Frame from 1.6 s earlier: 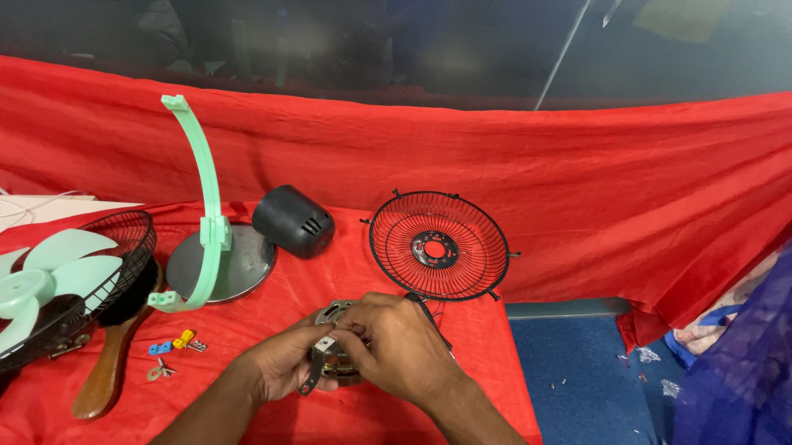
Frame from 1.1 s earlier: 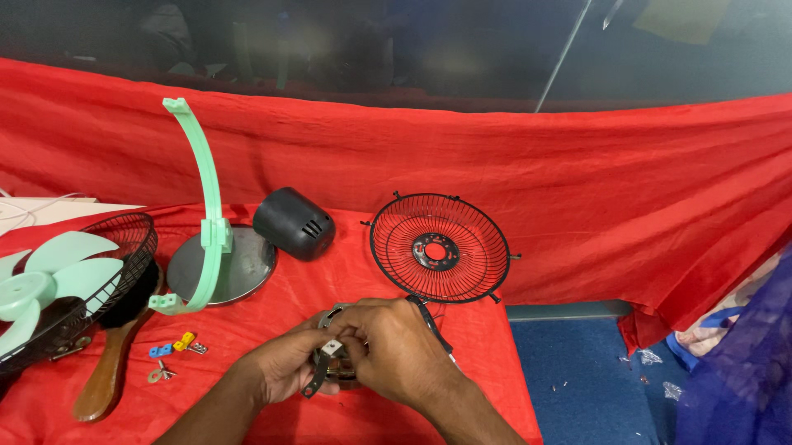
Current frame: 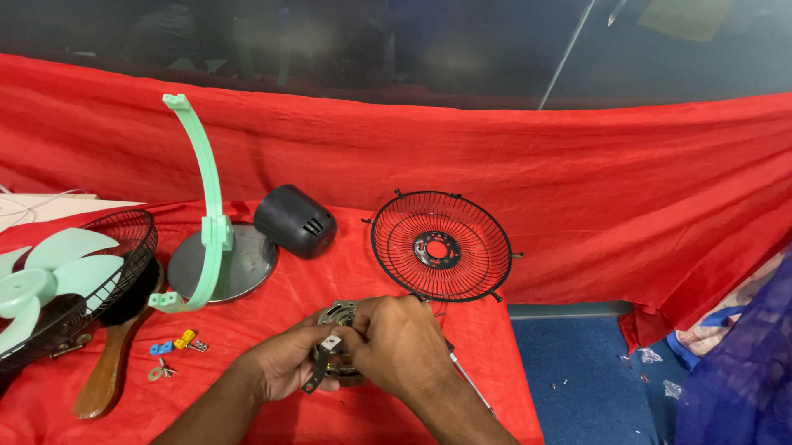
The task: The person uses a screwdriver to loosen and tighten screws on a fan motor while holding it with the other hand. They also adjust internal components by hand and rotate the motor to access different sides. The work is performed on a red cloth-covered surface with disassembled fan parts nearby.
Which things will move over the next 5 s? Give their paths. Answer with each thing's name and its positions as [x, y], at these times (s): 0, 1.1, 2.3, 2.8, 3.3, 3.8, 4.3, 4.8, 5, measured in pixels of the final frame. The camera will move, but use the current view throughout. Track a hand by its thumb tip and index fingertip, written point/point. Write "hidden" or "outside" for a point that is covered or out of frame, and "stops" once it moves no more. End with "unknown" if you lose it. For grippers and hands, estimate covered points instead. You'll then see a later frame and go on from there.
right hand: [339, 336]/[367, 342] [336, 335]/[349, 328] [352, 341]/[334, 336] [339, 335]/[371, 345] [354, 340]/[349, 337] [338, 342]/[341, 325] [353, 335]/[339, 324] [344, 339]/[350, 327] [346, 335]/[343, 326]

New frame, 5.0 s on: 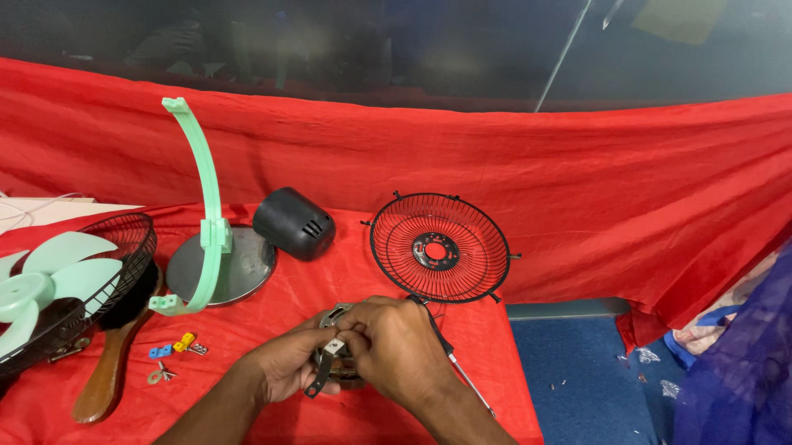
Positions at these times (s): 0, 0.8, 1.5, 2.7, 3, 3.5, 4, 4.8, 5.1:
metal fan motor: [342, 350] [343, 350] [342, 349] [295, 317] [277, 312] [271, 318] [296, 328] [319, 321] [332, 315]
black link arm with white block: [325, 362] [325, 367] [324, 364] [390, 273] [421, 256] [429, 261] stops
left hand: [346, 326]/[357, 321] [344, 330]/[353, 321] [343, 324]/[353, 323] [275, 286]/[301, 294] [250, 284]/[280, 288] [239, 290]/[281, 294] [275, 295]/[300, 307] [309, 284]/[333, 301] [319, 280]/[339, 317]
right hand: [347, 335]/[344, 326] [342, 338]/[358, 331] [347, 326]/[350, 325] [387, 263]/[386, 268] [410, 244]/[412, 253] [383, 340]/[383, 339] [380, 343]/[378, 337] [383, 342]/[385, 339] [387, 348]/[387, 337]

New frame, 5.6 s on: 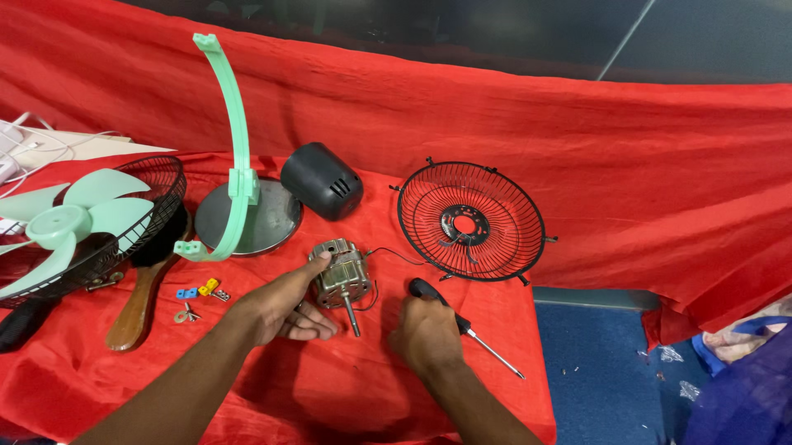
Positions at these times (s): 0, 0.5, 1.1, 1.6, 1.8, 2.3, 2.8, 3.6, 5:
metal fan motor: [339, 273] [338, 272] [333, 269] [333, 269] [333, 269] [333, 269] [333, 269] [333, 269] [362, 307]
black-handled screwdriver: [463, 325] [463, 325] [463, 325] [463, 325] [463, 325] [463, 325] [463, 325] [463, 325] [447, 317]
bunch of long silver screws: hidden hidden hidden [386, 320] [380, 309] [319, 299] [242, 300] hidden [250, 319]
left hand: [322, 249]/[338, 299] [323, 254]/[311, 300] [386, 284]/[401, 295] [376, 277]/[409, 304] [381, 287]/[399, 295] [308, 294]/[321, 287] [252, 299]/[257, 283] [292, 286]/[282, 256] [358, 281]/[367, 292]
right hand: [407, 327]/[410, 320] [412, 325]/[411, 322] [404, 318]/[409, 313] [399, 309]/[398, 308] [397, 288]/[393, 284] [396, 281]/[392, 277] [385, 309]/[384, 305] [390, 328]/[388, 321] [425, 316]/[429, 287]

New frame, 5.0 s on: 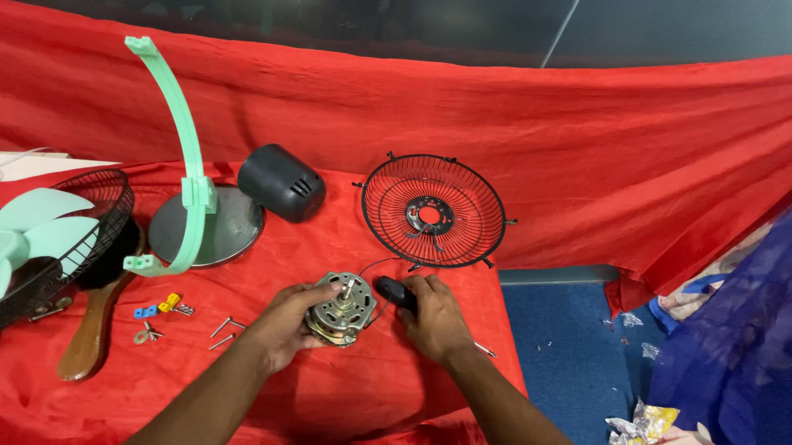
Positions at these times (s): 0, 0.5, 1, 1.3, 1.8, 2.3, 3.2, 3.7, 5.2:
metal fan motor: [340, 309] [347, 318] [339, 312] [339, 313] [340, 311] [357, 301] [346, 304] [346, 303] [358, 302]
black-handled screwdriver: [427, 311] [425, 310] [424, 300] [426, 269] [413, 269] [428, 273] [347, 280] [349, 287] [353, 288]
left hand: [334, 283]/[344, 293] [353, 291]/[354, 296] [325, 293]/[327, 294] [327, 298]/[320, 275] [348, 345]/[350, 279] [364, 337]/[363, 261] [358, 332]/[365, 285] [363, 330]/[367, 276] [369, 344]/[365, 277]
right hand: [404, 312]/[406, 283] [406, 313]/[407, 288] [399, 296]/[407, 273] [395, 254]/[409, 221] [393, 231]/[430, 162] [394, 228]/[441, 148] [355, 243]/[386, 168] [341, 247]/[366, 180] [343, 243]/[344, 200]

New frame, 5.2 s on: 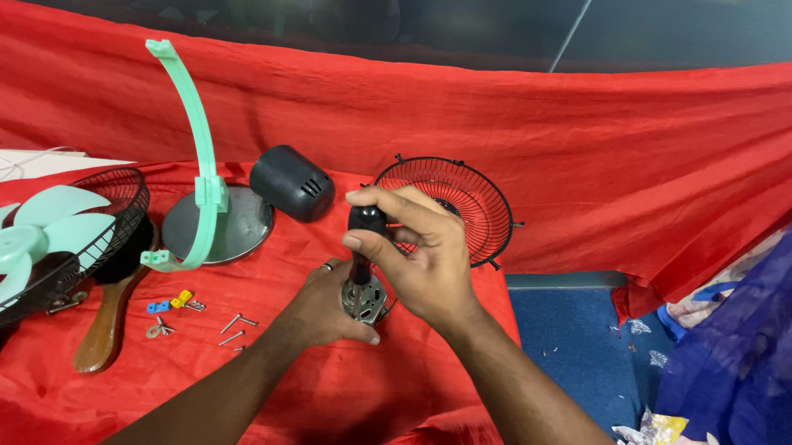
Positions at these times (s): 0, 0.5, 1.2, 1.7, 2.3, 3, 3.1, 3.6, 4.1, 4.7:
metal fan motor: [363, 300] [364, 301] [367, 302] [368, 306] [370, 306] [367, 306] [367, 307] [367, 308] [365, 311] [366, 317]
black-handled screwdriver: [361, 263] [364, 265] [375, 274] [360, 264] [357, 264] [371, 265] [373, 264] [366, 273] [370, 274] [386, 278]
right hand: [350, 239]/[352, 197] [378, 206]/[353, 221] [399, 189]/[389, 227] [351, 181]/[347, 207] [354, 238]/[326, 200] [355, 239]/[383, 194] [362, 235]/[387, 191] [379, 259]/[362, 228] [396, 197]/[374, 252] [404, 226]/[377, 273]

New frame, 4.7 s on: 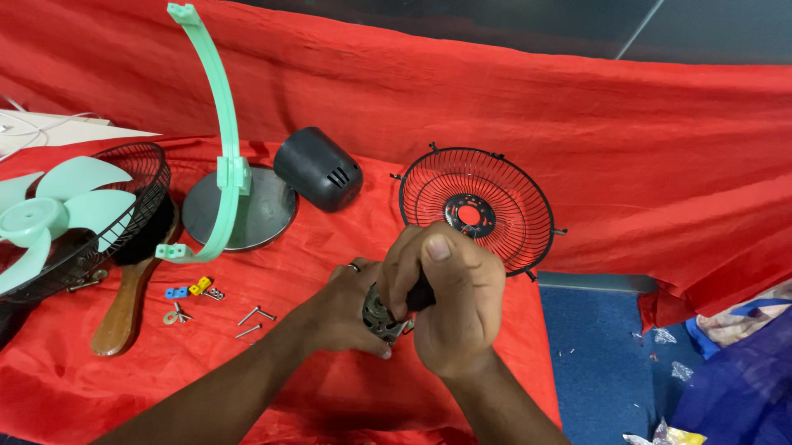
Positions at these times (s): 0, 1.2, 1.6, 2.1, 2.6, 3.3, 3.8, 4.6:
metal fan motor: [384, 316] [371, 331] [388, 306] [391, 305] [380, 319] stops
black-handled screwdriver: [418, 297] [400, 281] [372, 289] [375, 282] [393, 283] [399, 290] [395, 278] [406, 283]
left hand: [386, 356]/[396, 290] [383, 334]/[372, 323] [381, 320]/[386, 286] [385, 336]/[384, 307] [383, 344]/[372, 315] [386, 345]/[375, 316] [386, 346]/[377, 316] [374, 334]/[369, 313]
right hand: [443, 239]/[408, 289] [365, 272]/[393, 231] [329, 288]/[356, 248] [353, 285]/[366, 247] [375, 277]/[382, 238] [421, 260]/[391, 242] [371, 253]/[378, 224] [429, 243]/[413, 210]

